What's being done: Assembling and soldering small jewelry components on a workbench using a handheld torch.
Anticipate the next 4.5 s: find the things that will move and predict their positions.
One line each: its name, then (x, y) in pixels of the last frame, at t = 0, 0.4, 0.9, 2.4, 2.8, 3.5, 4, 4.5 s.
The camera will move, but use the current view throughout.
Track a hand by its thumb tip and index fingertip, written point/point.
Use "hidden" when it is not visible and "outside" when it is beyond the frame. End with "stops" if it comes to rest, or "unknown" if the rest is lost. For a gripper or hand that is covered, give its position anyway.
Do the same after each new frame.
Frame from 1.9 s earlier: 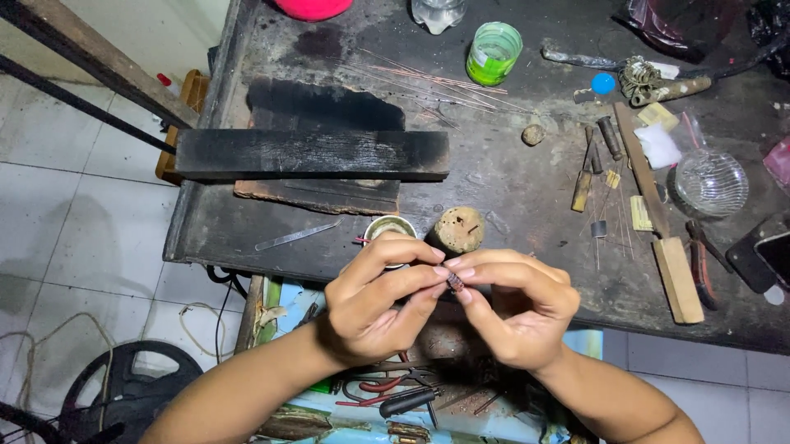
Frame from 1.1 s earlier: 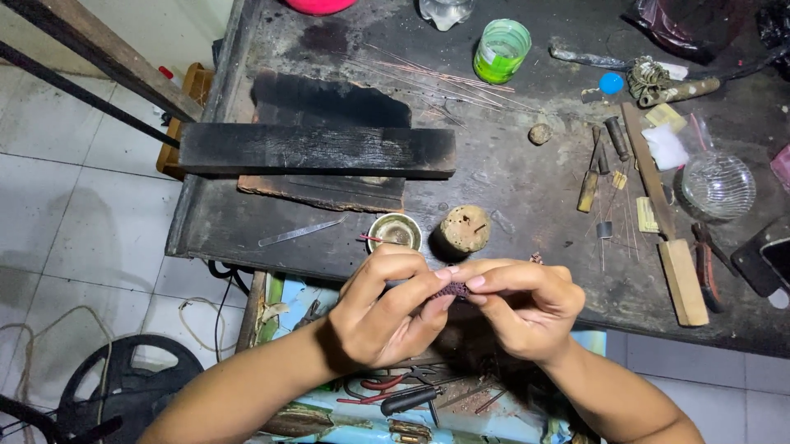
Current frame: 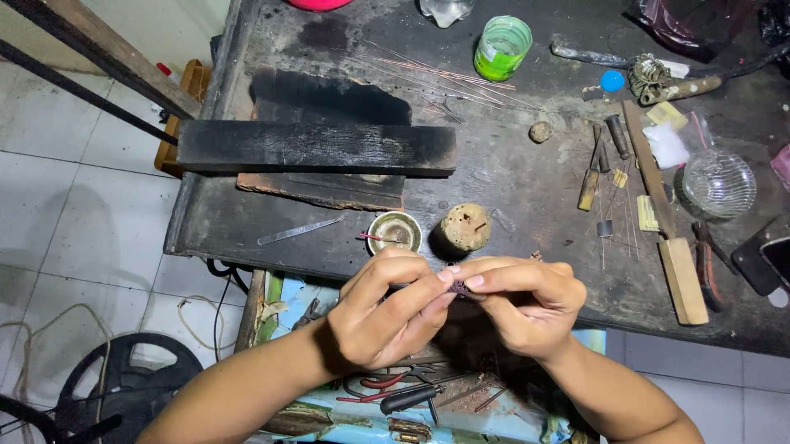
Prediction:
beaded copper ring: (458, 287) (459, 287) (455, 269) (458, 254) (457, 261) (445, 273) stops
left hand: (443, 300)/(444, 273) (446, 299)/(448, 272) (439, 279)/(435, 259) (449, 265)/(442, 256) (450, 280)/(439, 274) (443, 294)/(421, 276) (449, 296)/(426, 277) (446, 288)/(432, 271)
right hand: (471, 284)/(473, 289) (474, 282)/(477, 285) (571, 230)/(585, 208) (536, 221)/(542, 226) (479, 282)/(472, 251) (457, 282)/(461, 259) (464, 280)/(467, 254) (466, 272)/(450, 266)

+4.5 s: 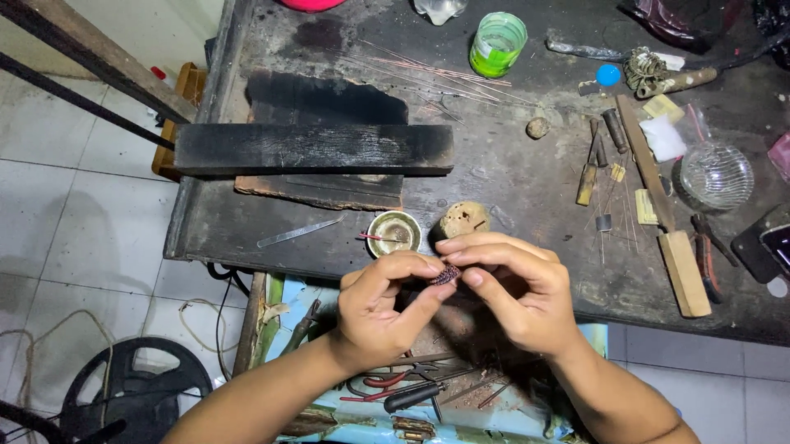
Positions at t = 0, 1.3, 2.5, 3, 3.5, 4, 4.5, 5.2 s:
beaded copper ring: (446, 275) (447, 273) (447, 277) (447, 278) (447, 276) (448, 270) (479, 255) (478, 252)
left hand: (448, 287)/(433, 271) (439, 286)/(435, 272) (436, 284)/(434, 272) (434, 282)/(434, 274) (433, 280)/(435, 273) (446, 279)/(435, 265) (485, 278)/(456, 246) (478, 287)/(449, 237)
right hand: (467, 270)/(451, 265) (464, 279)/(466, 275) (464, 282)/(465, 283) (463, 282)/(465, 283) (463, 281)/(464, 281) (458, 282)/(460, 268) (500, 258)/(495, 219) (491, 254)/(489, 231)

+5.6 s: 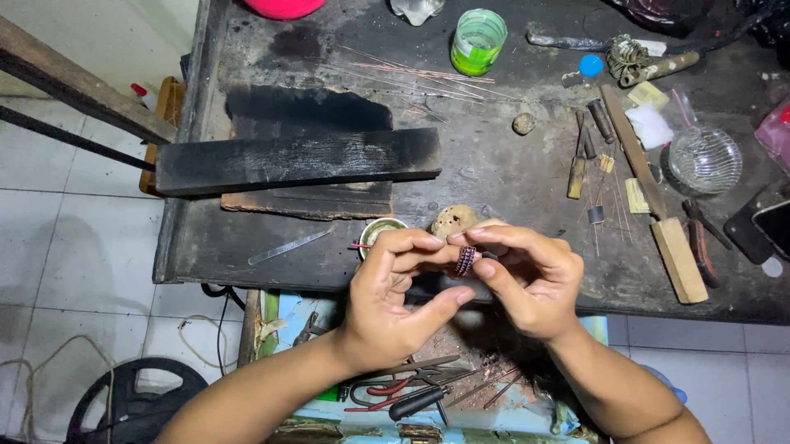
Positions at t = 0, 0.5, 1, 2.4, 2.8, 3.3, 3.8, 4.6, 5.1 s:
beaded copper ring: (465, 260) (465, 263) (458, 270) (463, 273) (440, 263) (445, 273) (447, 274) (486, 233) (478, 233)
small round flux bowl: (383, 236) (383, 236) (383, 236) hidden hidden hidden hidden (387, 245) (402, 265)
thin red-handled applicator: (360, 247) (360, 247) (360, 247) (360, 247) (360, 247) (360, 247) (360, 247) (382, 248) (393, 269)
left hand: (467, 298)/(435, 247) (469, 300)/(439, 250) (442, 279)/(448, 261) (439, 279)/(445, 265) (449, 275)/(446, 256) (455, 283)/(452, 265) (455, 283)/(459, 264) (403, 273)/(374, 221) (424, 301)/(388, 238)
right hand: (477, 261)/(474, 238) (476, 264)/(472, 240) (466, 270)/(469, 260) (472, 271)/(476, 267) (460, 284)/(469, 268) (464, 283)/(472, 272) (470, 281)/(474, 274) (505, 238)/(507, 236) (496, 236)/(501, 237)

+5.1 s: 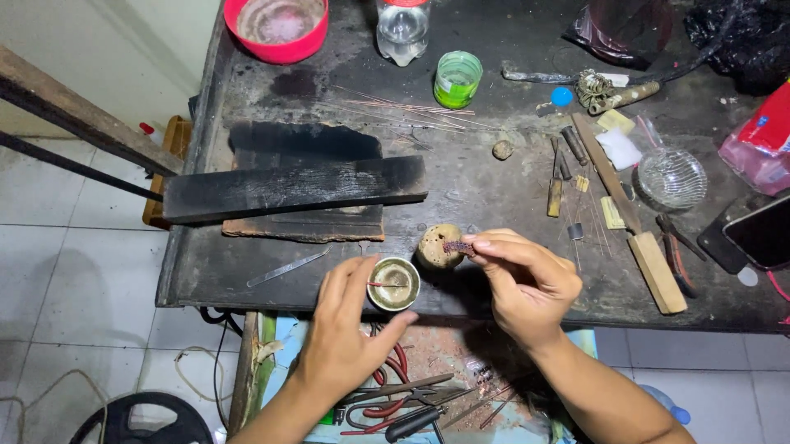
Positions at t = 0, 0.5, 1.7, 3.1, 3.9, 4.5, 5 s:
beaded copper ring: (458, 247) (456, 248) (451, 302) (439, 294) (428, 292) stops
left hand: (414, 316)/(378, 256) (358, 287)/(362, 283) (350, 283)/(355, 285) (349, 287)/(356, 296) (357, 285)/(359, 292) (357, 287)/(364, 292) (359, 287)/(365, 290)
right hand: (475, 249)/(479, 250) (475, 248)/(474, 250) (468, 307)/(475, 297) (445, 298)/(450, 285) (432, 297)/(438, 288) stops

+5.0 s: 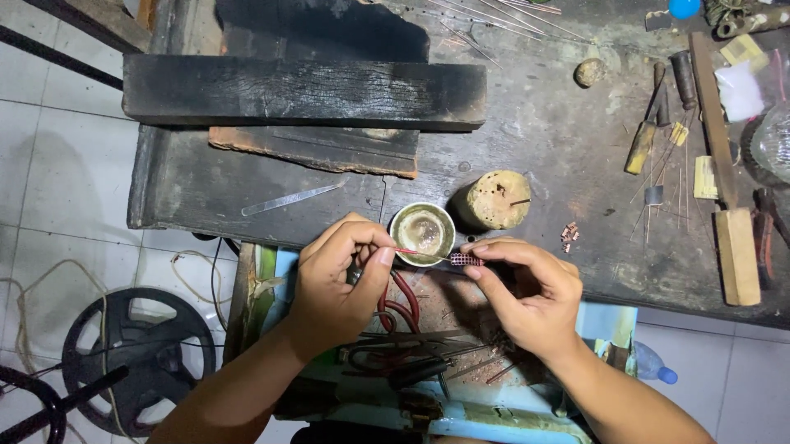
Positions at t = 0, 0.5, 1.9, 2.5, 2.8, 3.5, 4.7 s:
thin red-handled applicator: (411, 252) (412, 254) (413, 253) (413, 253) (412, 253) (402, 237) (401, 239)

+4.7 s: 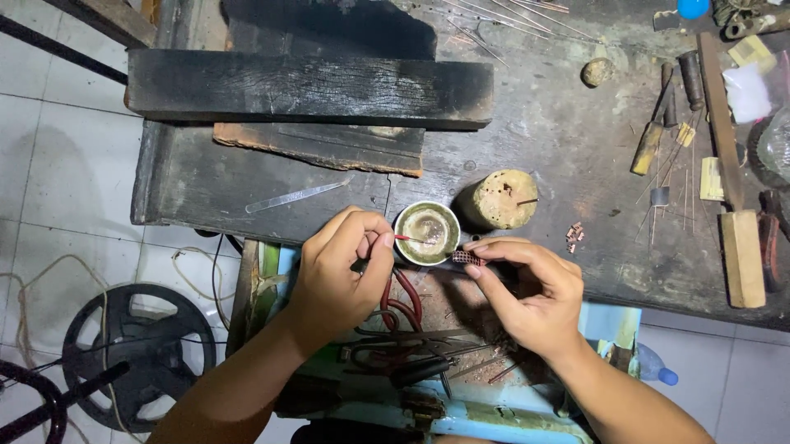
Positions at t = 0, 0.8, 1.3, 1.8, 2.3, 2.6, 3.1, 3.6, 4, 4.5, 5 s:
left hand: (383, 232)/(389, 241) (383, 233)/(390, 243) (378, 238)/(383, 252) (386, 240)/(395, 259) stops

